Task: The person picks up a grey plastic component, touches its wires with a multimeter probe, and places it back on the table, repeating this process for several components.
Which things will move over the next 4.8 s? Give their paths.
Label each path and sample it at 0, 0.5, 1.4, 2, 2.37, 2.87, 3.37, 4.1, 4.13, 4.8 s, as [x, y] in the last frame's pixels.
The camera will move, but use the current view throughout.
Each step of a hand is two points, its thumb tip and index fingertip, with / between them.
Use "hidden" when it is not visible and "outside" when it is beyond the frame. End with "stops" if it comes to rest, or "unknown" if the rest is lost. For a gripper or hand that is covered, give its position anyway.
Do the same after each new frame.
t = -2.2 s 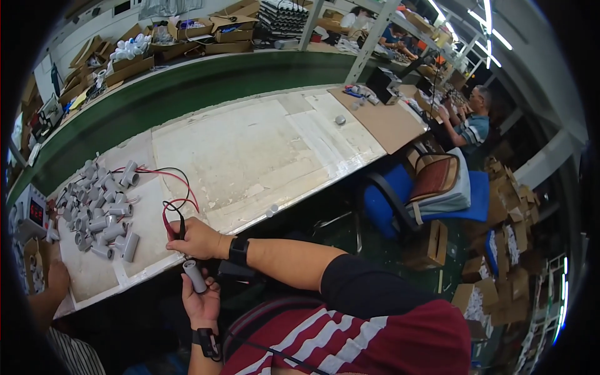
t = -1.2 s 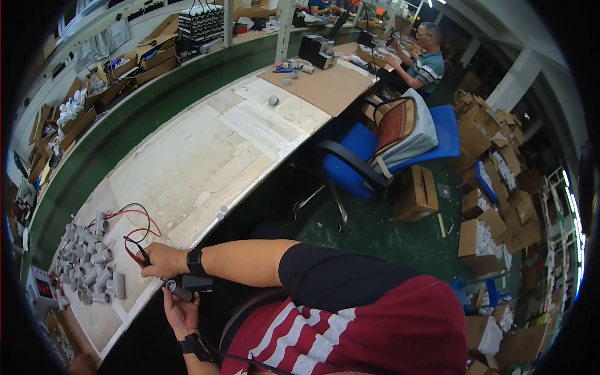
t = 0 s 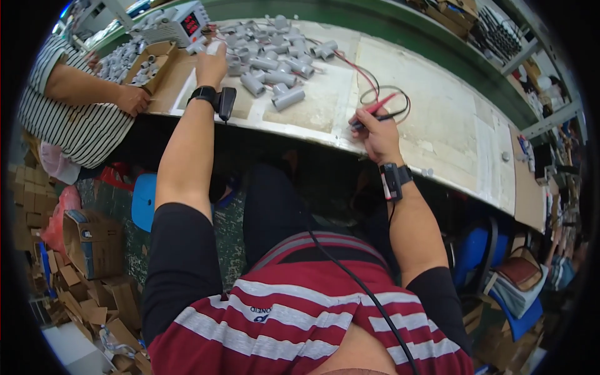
red and black test probes: [371, 113] [367, 112] [423, 124] [410, 126] [412, 125] [410, 125] [420, 128] [414, 126] [416, 127] [419, 127]
left hand: [235, 51]/[214, 48] [279, 86]/[272, 63] [271, 81]/[271, 66] [267, 82]/[267, 69] [268, 81]/[268, 70] [270, 83]/[268, 73] [279, 83]/[278, 74] [273, 83]/[272, 73] stops
right hand: [363, 112]/[363, 112] [351, 109]/[351, 114] [408, 122]/[409, 127] [396, 130]/[400, 129] [398, 128]/[400, 129] [398, 126]/[399, 126] [405, 126]/[405, 128] stops

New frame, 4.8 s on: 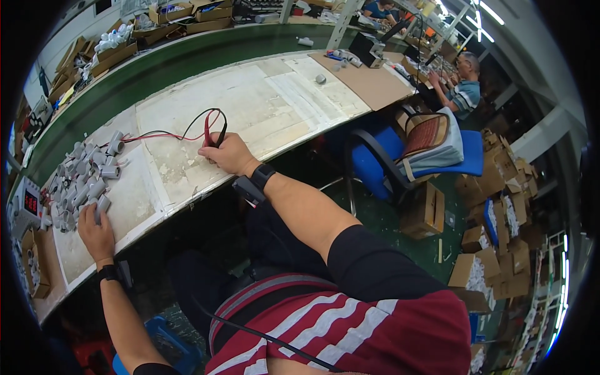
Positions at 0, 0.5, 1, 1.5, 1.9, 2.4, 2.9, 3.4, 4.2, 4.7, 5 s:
red and black test probes: [213, 141] [221, 135] [238, 127] [227, 132] [225, 136] [215, 143] [212, 145] [207, 144] [222, 147] stops
grey plastic T-shaped component: [305, 41] [305, 41] [305, 41] [305, 41] [305, 41] [305, 41] [305, 41] [305, 41] [305, 41] [220, 43] [224, 14]
left hand: [98, 213]/[92, 205] [99, 212]/[94, 204] [109, 208]/[104, 200] [107, 207]/[100, 200] [108, 211]/[100, 205] [101, 214]/[95, 207] [99, 216]/[93, 209] [99, 217]/[92, 208] [171, 92]/[172, 82] [190, 67]/[202, 58] [171, 57]/[181, 45]
right hand: [201, 150]/[204, 151] [206, 146]/[211, 149] [226, 131]/[229, 138] [215, 140]/[217, 141] [214, 144]/[217, 146] [204, 154]/[208, 154] [201, 156]/[206, 156] [200, 154]/[205, 155] [214, 155]/[219, 156] [218, 152]/[216, 146] [213, 154]/[216, 151]

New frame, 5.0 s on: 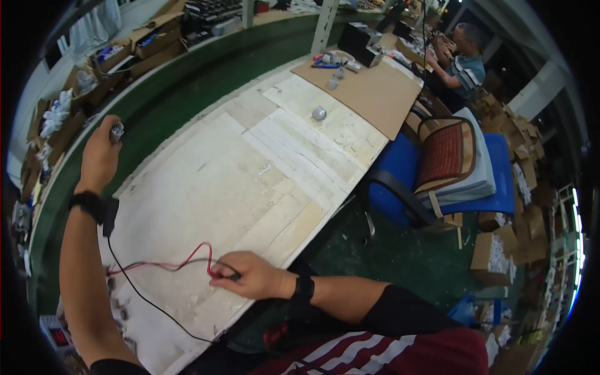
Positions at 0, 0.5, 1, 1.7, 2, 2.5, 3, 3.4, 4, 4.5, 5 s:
red and black test probes: [220, 272] [213, 241] [213, 240] [190, 256] [200, 259] [205, 281] [188, 308] [192, 309] [190, 308] [188, 317] [187, 327]
grey plastic T-shaped component: [115, 132] outside outside outside outside outside outside outside outside outside outside
left hand: [113, 146]/[118, 124] [179, 319]/[160, 306] [199, 314]/[175, 305] [223, 364]/[213, 350] [209, 358]/[222, 355] [211, 345]/[219, 338] [209, 349]/[216, 342] [218, 349]/[225, 344] [219, 352]/[218, 340] [214, 341]/[216, 331] [209, 336]/[214, 329]
right hand: [216, 285]/[217, 278] [209, 258]/[215, 255] [203, 252]/[208, 253] [193, 267]/[195, 263] [196, 271]/[200, 266] [195, 295]/[198, 289] [183, 321]/[188, 318] [185, 325]/[191, 321] [184, 324]/[188, 320] [183, 331]/[185, 325] [186, 341]/[186, 334]

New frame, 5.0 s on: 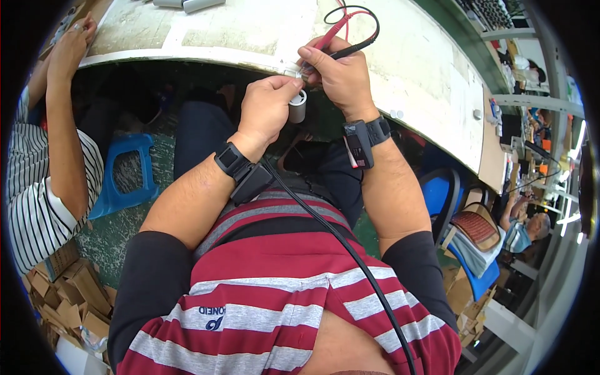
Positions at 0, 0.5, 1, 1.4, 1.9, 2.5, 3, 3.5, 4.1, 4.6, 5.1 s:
red and black test probes: [329, 48] [324, 52] [324, 56] [329, 62] [327, 63] [329, 65] [359, 55] [335, 45] [344, 42] stops
left hand: [299, 79]/[303, 83] [300, 79]/[305, 83] [302, 81]/[306, 88] [303, 90]/[306, 94] [303, 84]/[306, 88] [303, 89]/[307, 91] [291, 83]/[296, 87] outside outside [299, 50]/[292, 55] [300, 45]/[297, 49]
right hand: [305, 50]/[304, 50] [299, 55]/[301, 54] [301, 58]/[303, 56] [308, 65]/[311, 67] [305, 65]/[307, 65] [306, 66]/[308, 68] [339, 46]/[336, 47] [312, 38]/[309, 43] [327, 34]/[324, 40] stops

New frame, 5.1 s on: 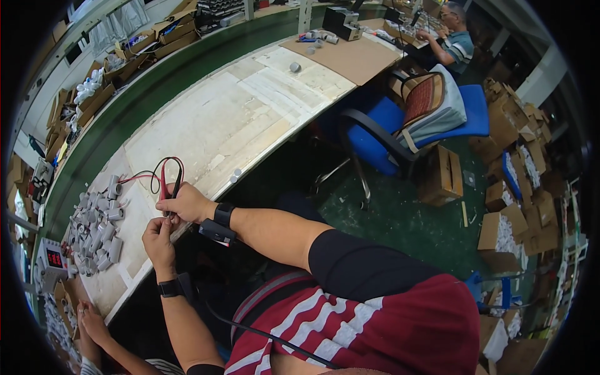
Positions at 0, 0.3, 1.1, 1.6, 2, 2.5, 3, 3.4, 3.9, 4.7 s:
red and black test probes: [168, 195] [169, 197] [169, 194] [171, 193] [171, 194] [171, 194] [170, 195] [168, 194] [170, 194] [182, 171]
right hand: [159, 207]/[162, 208] [158, 206]/[162, 207] [160, 203]/[162, 206] [162, 199]/[165, 204] [160, 202]/[163, 204] [162, 204]/[163, 205] [161, 205]/[164, 207] [159, 204]/[161, 207] [160, 201]/[162, 205] [169, 172]/[170, 176]

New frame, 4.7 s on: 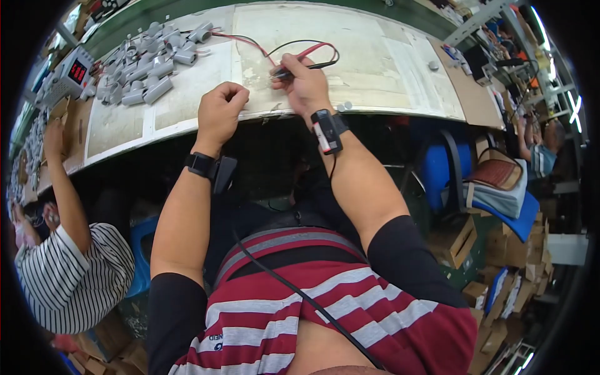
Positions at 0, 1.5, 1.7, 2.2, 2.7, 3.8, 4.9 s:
red and black test probes: [298, 64] [320, 76] [309, 62] [313, 70] [321, 71] [307, 87] [328, 73]
grey plastic T-shaped component: [497, 40] [497, 40] [497, 40] [497, 40] [497, 40] outside [245, 85]
right hand: [286, 55]/[281, 59] [304, 72]/[301, 77] [296, 60]/[293, 66] [294, 66]/[292, 71] [309, 73]/[307, 79] [293, 87]/[299, 91] [306, 77]/[306, 83]

